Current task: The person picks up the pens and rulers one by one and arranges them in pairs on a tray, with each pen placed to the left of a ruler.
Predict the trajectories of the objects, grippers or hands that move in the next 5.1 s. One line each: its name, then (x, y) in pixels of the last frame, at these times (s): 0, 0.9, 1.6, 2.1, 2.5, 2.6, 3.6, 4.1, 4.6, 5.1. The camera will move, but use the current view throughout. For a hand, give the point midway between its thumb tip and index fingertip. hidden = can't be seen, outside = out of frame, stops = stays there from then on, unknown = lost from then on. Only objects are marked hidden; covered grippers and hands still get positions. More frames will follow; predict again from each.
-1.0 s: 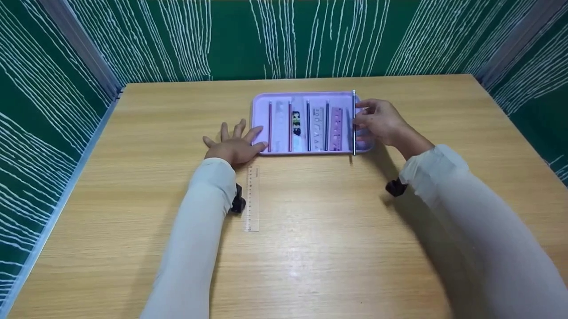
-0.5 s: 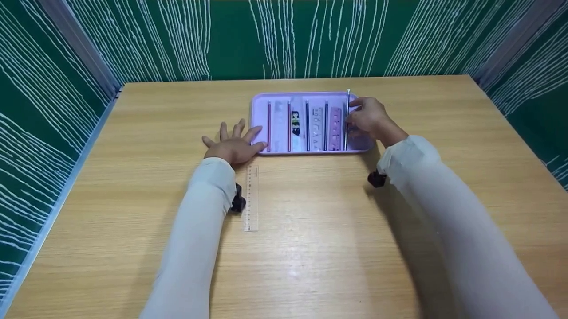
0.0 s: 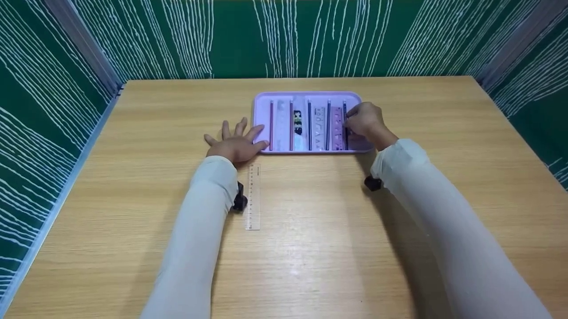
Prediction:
clear plastic ruler: (254, 196) (254, 196) (254, 196) (254, 196) (255, 197) (257, 198) (266, 195) (288, 189) (337, 149) (356, 122)
right hand: (358, 118) (344, 114) (285, 160) (268, 173) (269, 179) (270, 180) (281, 176) (303, 163) (352, 128) (375, 103)

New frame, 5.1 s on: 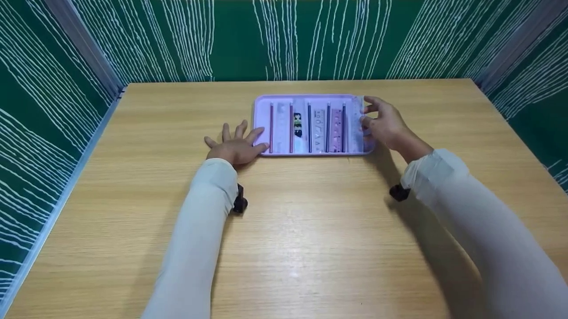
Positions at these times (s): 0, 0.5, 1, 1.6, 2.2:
right hand: (374, 106) (371, 110) (368, 112) (392, 108) (413, 110)

